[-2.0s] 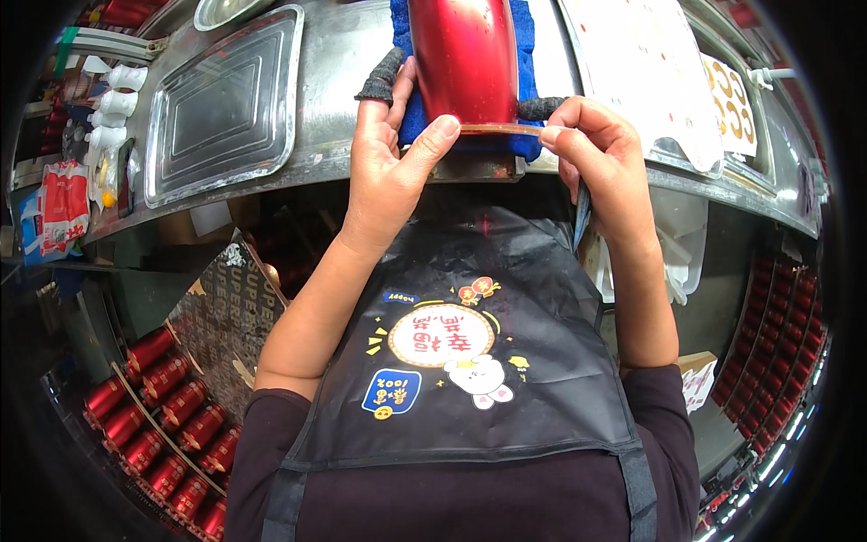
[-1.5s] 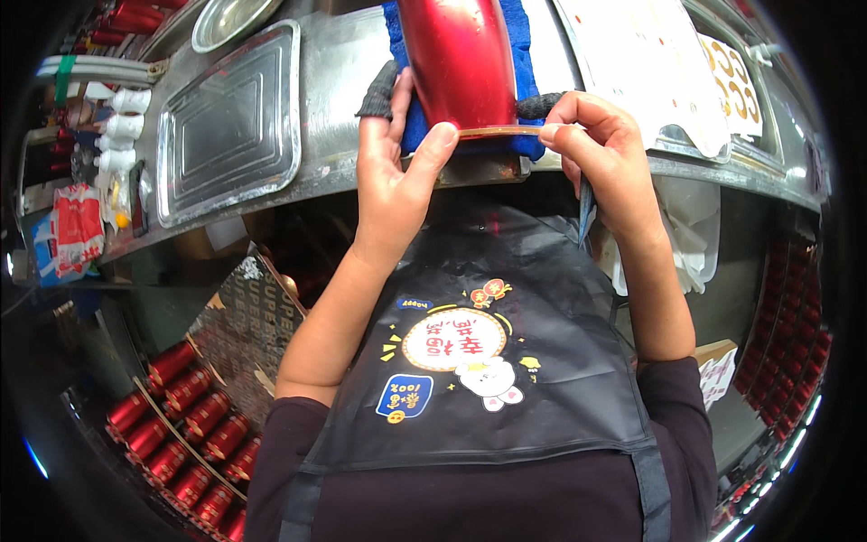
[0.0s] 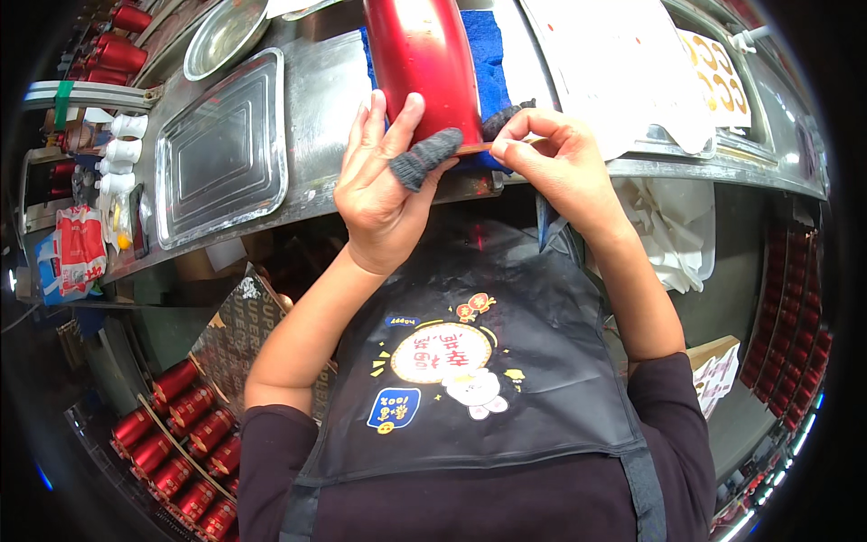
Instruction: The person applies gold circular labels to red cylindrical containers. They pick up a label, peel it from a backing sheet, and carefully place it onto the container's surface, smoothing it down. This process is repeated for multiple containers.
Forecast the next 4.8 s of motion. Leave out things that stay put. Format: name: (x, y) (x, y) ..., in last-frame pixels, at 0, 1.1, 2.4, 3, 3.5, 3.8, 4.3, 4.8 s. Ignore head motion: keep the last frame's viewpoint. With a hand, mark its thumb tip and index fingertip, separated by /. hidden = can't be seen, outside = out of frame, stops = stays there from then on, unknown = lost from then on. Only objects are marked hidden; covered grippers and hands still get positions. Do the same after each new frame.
thin gold strip decal: (471, 149) (455, 152) hidden (458, 153) (451, 154) (447, 156) (473, 148) (442, 157)
left hand: (445, 159)/(447, 132) (418, 174)/(410, 145) (455, 167)/(444, 162) (414, 183)/(408, 157) (460, 164)/(467, 141) (421, 181)/(407, 143) (431, 174)/(449, 151) (423, 183)/(401, 141)

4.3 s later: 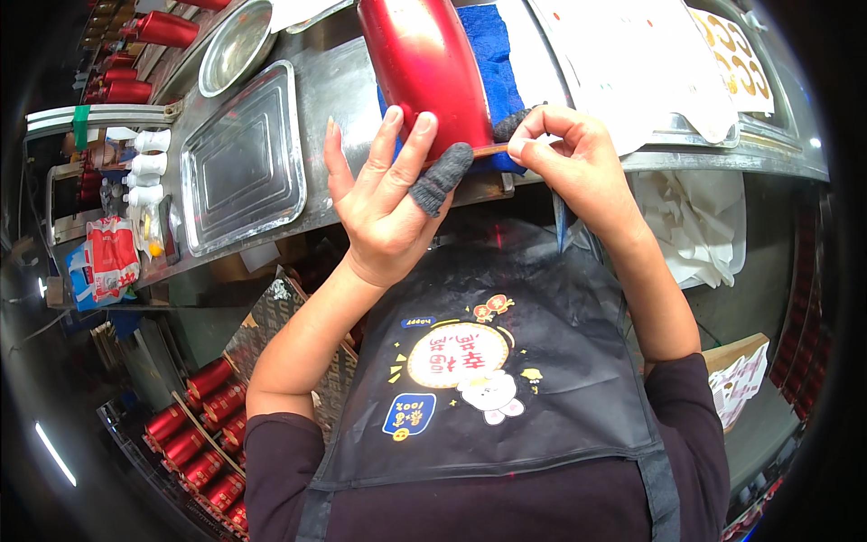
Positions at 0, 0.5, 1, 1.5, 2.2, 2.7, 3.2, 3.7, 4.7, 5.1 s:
thin gold strip decal: (484, 150) (452, 162) (479, 154) (451, 161) (450, 163) (449, 164) (470, 161) (466, 166) (457, 167) (463, 163)
dark blue squeegee card: (561, 222) (551, 233) (558, 226) (545, 232) (550, 225) (517, 248) (492, 252) (486, 256) (510, 237) (500, 244)
left hand: (444, 178)/(458, 156) (437, 187)/(410, 147) (447, 183)/(450, 160) (437, 187)/(408, 145) (450, 180)/(468, 152) (417, 169)/(390, 116) (424, 166)/(401, 120) (416, 173)/(391, 126) (430, 166)/(392, 121) (440, 167)/(408, 131)
right hand: (512, 148)/(518, 157) (500, 153)/(505, 159) (510, 149)/(513, 156) (496, 152)/(501, 158) (503, 148)/(508, 154) (483, 159)/(498, 136) (447, 162)/(495, 127) (435, 169)/(491, 121) (484, 147)/(488, 125) (464, 154)/(482, 127)

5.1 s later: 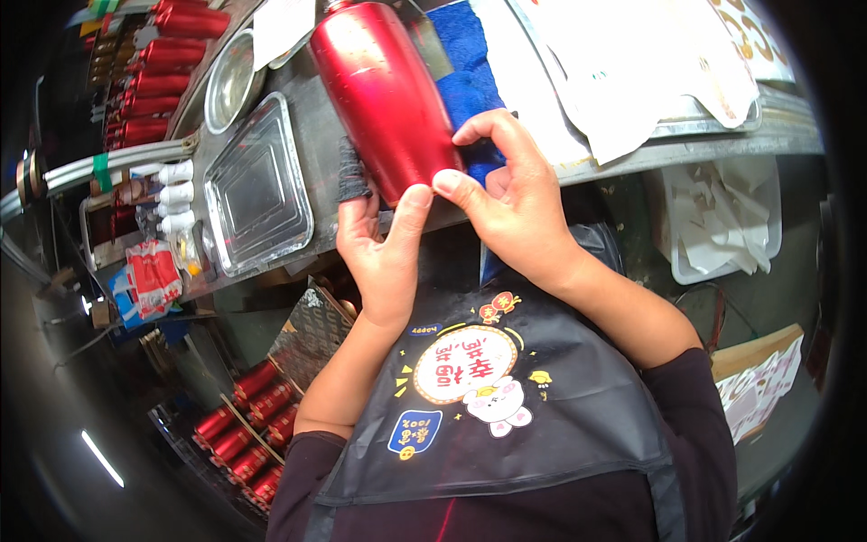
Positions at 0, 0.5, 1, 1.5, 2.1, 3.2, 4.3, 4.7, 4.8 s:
red metallic bottle: (386, 103) (389, 99) (399, 92) (401, 89) (393, 97) (399, 94) (397, 116) stops
thin gold strip decal: (448, 183) (451, 181) (419, 193) (424, 191) (410, 198) (433, 194) (435, 208) stops
dark blue squeegee card: (488, 263) hidden hidden hidden hidden (494, 176) (692, 4) hidden outside
left hand: (422, 191)/(391, 156) (392, 191)/(382, 151) (439, 188)/(400, 147) (427, 182)/(370, 137) (463, 181)/(379, 129) (444, 182)/(382, 127) (439, 208)/(372, 155) stops
right hand: (444, 175)/(460, 143) (460, 229)/(434, 218) (490, 211)/(470, 198) (448, 223)/(439, 220) (500, 203)/(482, 196) (487, 217)/(476, 198) outside unknown

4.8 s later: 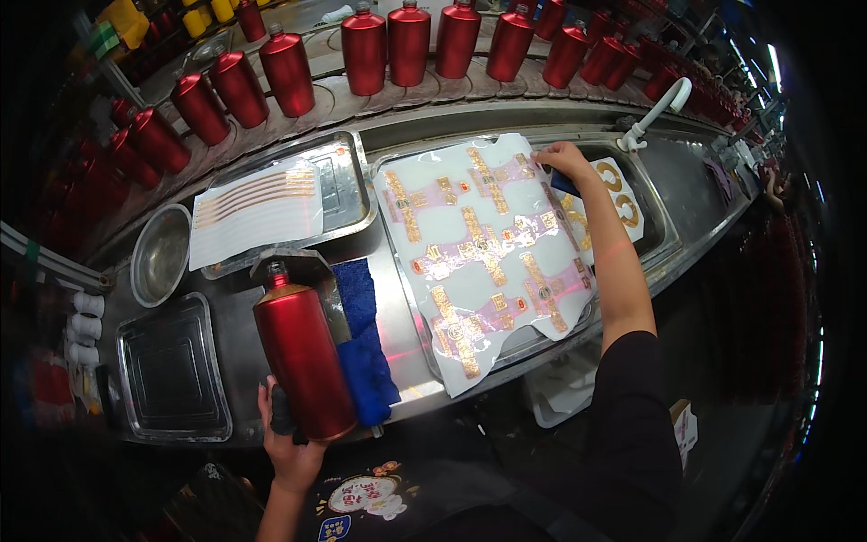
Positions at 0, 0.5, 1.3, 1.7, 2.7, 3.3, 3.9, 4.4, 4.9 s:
large gold-lettered label decal: (497, 178) (522, 163) (375, 364) (336, 339) (335, 335) (338, 340) (334, 340) (329, 332) (324, 331)
dark blue squeegee card: (562, 182) (549, 174) (465, 445) (382, 325) hidden hidden (399, 431) (405, 422) (411, 425)
left hand: (334, 425)/(284, 382) (348, 422)/(309, 384) (223, 430)/(225, 357) (301, 392)/(279, 360) (317, 411)/(272, 350) (326, 413)/(297, 357) (324, 414)/(292, 355) (295, 397)/(270, 338) (319, 413)/(269, 342)
right hand: (532, 157)/(540, 163) (541, 136)/(547, 135) (339, 361)/(351, 342) (292, 315)/(301, 303) (345, 398)/(323, 319) (344, 404)/(318, 330) (336, 400)/(309, 322) (341, 378)/(321, 313) (346, 401)/(319, 330)

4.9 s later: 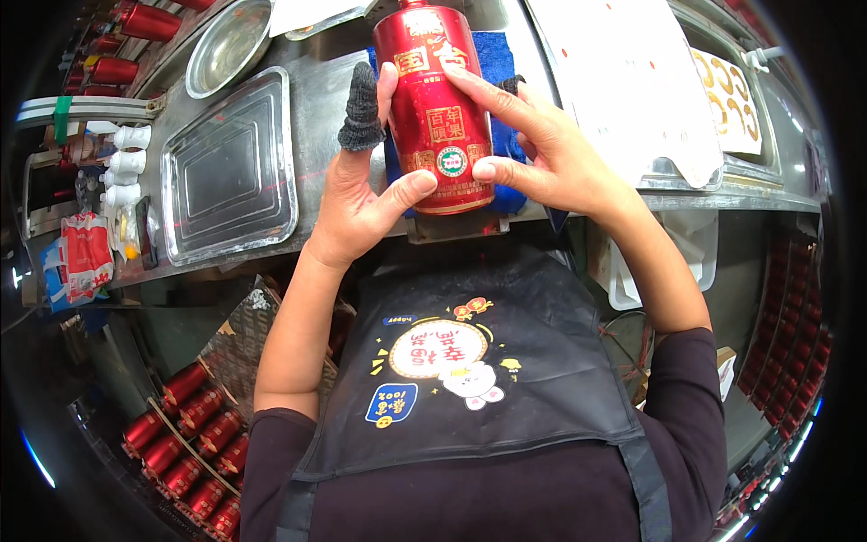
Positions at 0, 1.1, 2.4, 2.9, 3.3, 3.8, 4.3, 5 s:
thin gold strip decal: (455, 207) (455, 208) (453, 213) (472, 213) (463, 211) (453, 207) (462, 203) (455, 203)
large gold-lettered label decal: (442, 104) (443, 104) (454, 105) (457, 111) (460, 108) (415, 111) (448, 96) (478, 90)
dark blue squeegee card: (557, 220) (560, 215) (472, 117) (466, 6) (532, 141) (518, 177) (531, 170) (426, 196)
left hand: (437, 184)/(388, 76) (440, 180)/(397, 83) (408, 197)/(365, 101) (474, 236)/(459, 159) (457, 222)/(410, 159) (467, 210)/(419, 145) (460, 198)/(430, 140) (465, 187)/(398, 115)
right hand: (476, 174)/(457, 75) (497, 149)/(486, 63) (465, 126)/(452, 103) (463, 28)/(459, 12) (528, 130)/(541, 122) (520, 153)/(533, 142) (534, 158)/(547, 157) (435, 199)/(411, 179)

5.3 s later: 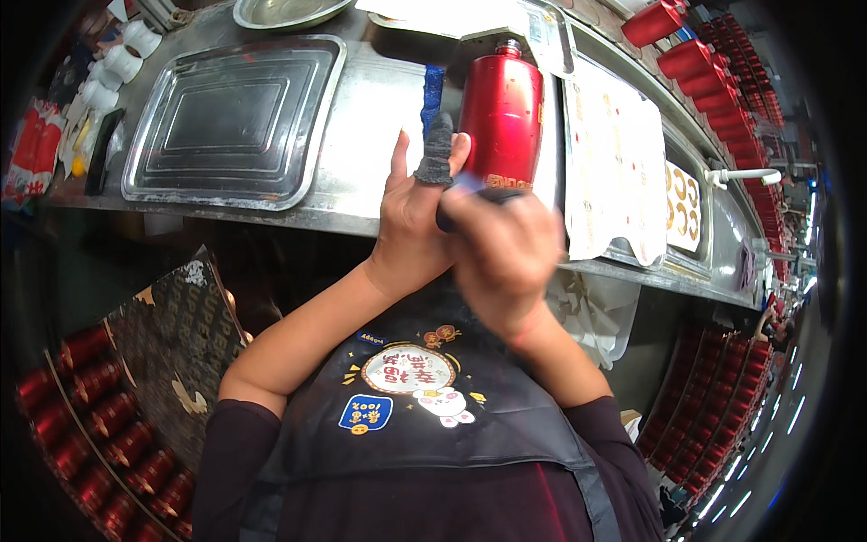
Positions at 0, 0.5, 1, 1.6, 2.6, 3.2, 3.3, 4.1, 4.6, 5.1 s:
red metallic bottle: (500, 130) (494, 139) (493, 142) (479, 148) (482, 139) (494, 139) (489, 131) (489, 141) (486, 140) (495, 138)
thin gold strip decal: (471, 226) (467, 225) (475, 234) (465, 241) (465, 228) (482, 227) (481, 226) (473, 226) (453, 218) (494, 220)
large gold-lettered label decal: (531, 146) (520, 155) (511, 155) (467, 151) hidden hidden hidden (502, 188) (499, 185) (507, 182)
dark blue squeegee card: (462, 194) (512, 242) (553, 140) (570, 128) (542, 235) (528, 296) (499, 318) (486, 313) (493, 279) (539, 243)
left hand: (485, 215)/(468, 142) (461, 226)/(443, 142) (490, 242)/(466, 135) (458, 240)/(444, 146) (461, 240)/(461, 137) (495, 231)/(517, 169) (489, 232)/(525, 190) (474, 242)/(471, 138) (477, 223)/(457, 129) (477, 211)/(455, 125)
right hand: (472, 227)/(464, 201) (504, 250)/(520, 238) (544, 131)/(553, 117) (536, 155)/(548, 139) (549, 224)/(555, 225) (543, 246)/(537, 243) (517, 271)/(516, 248) (504, 274)/(504, 249) (494, 217)/(505, 205) (561, 215)/(555, 204)

